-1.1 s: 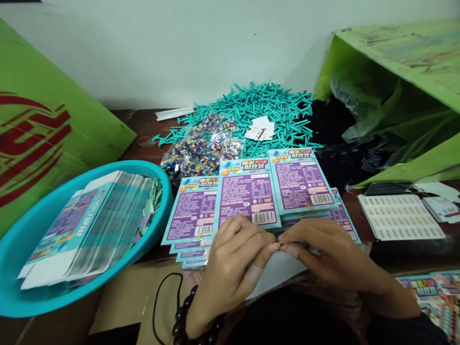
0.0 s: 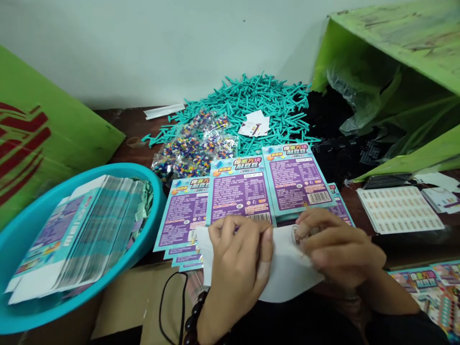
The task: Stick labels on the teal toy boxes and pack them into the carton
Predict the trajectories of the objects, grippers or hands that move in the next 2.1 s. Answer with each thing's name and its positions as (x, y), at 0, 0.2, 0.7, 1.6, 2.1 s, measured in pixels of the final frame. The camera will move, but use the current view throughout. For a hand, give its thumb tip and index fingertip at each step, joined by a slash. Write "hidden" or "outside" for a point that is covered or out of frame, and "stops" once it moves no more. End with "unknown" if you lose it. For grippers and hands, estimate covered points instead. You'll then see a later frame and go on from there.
white sheet of labels: (277, 261) (273, 250) (259, 251) (251, 249) (179, 298)
small gold label: hidden (295, 243) (336, 181) hidden hidden
left hand: (265, 236)/(272, 234) (264, 237)/(272, 234) (268, 244)/(271, 224) (253, 244)/(260, 223) (177, 269)/(177, 257)
right hand: (310, 259)/(312, 252) (303, 237)/(312, 205) (342, 176)/(349, 155) (327, 168)/(323, 162) (184, 182)/(181, 183)

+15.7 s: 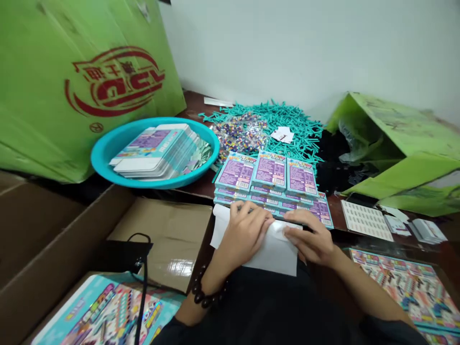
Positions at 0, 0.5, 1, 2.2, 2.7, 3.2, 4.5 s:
white sheet of labels: (266, 244) (281, 235) (277, 236) (263, 228) (260, 229) (267, 230) (257, 231)
left hand: (271, 219)/(270, 223) (291, 218)/(290, 220) (289, 218)/(288, 221) (272, 201)/(274, 189) (273, 203)/(273, 183) (284, 208)/(288, 189) (272, 203)/(269, 183)
right hand: (291, 237)/(283, 230) (302, 222)/(309, 211) (304, 220)/(312, 200) (284, 155)/(289, 143) (284, 150)/(287, 138) unknown

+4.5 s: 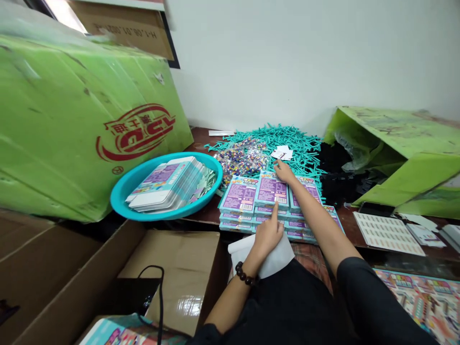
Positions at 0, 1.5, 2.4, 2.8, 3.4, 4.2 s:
white sheet of labels: (266, 255) (236, 250) (288, 246) (273, 242) stops
left hand: (278, 223)/(274, 202) (223, 220)/(227, 222) (258, 218)/(255, 223) (284, 227)/(288, 214) (290, 231)/(290, 235) (289, 232)/(290, 233)
right hand: (274, 167)/(271, 166) (238, 189)/(232, 186) (317, 239)/(314, 233) (305, 233)/(304, 229) (308, 232)/(305, 234) (305, 234)/(300, 227)

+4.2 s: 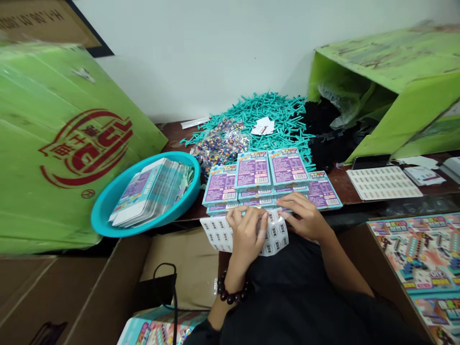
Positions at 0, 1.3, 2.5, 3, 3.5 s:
white sheet of labels: (246, 232) (252, 239) (260, 228) (268, 240) (271, 236)
small gold label: hidden hidden (269, 197) (262, 211) hidden
right hand: (283, 213)/(275, 208) (278, 220)/(265, 217) (283, 216)/(271, 201) (281, 225)/(266, 220) (322, 165)/(329, 148)

